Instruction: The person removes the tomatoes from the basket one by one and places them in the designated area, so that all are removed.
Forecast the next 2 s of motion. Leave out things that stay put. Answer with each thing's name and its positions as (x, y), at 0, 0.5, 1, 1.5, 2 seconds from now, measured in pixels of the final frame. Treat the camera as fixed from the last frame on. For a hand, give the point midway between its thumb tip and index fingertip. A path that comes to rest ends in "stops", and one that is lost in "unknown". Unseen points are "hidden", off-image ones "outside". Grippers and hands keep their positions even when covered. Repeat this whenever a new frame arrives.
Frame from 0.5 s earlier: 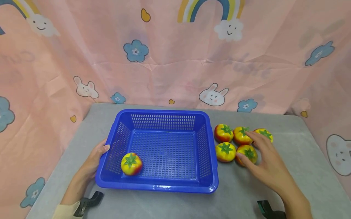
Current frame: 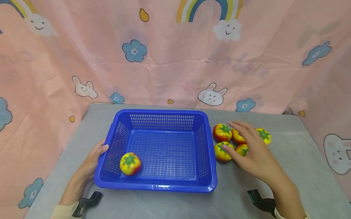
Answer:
right hand: (229, 136) (214, 127) (195, 124) (168, 131) (154, 140)

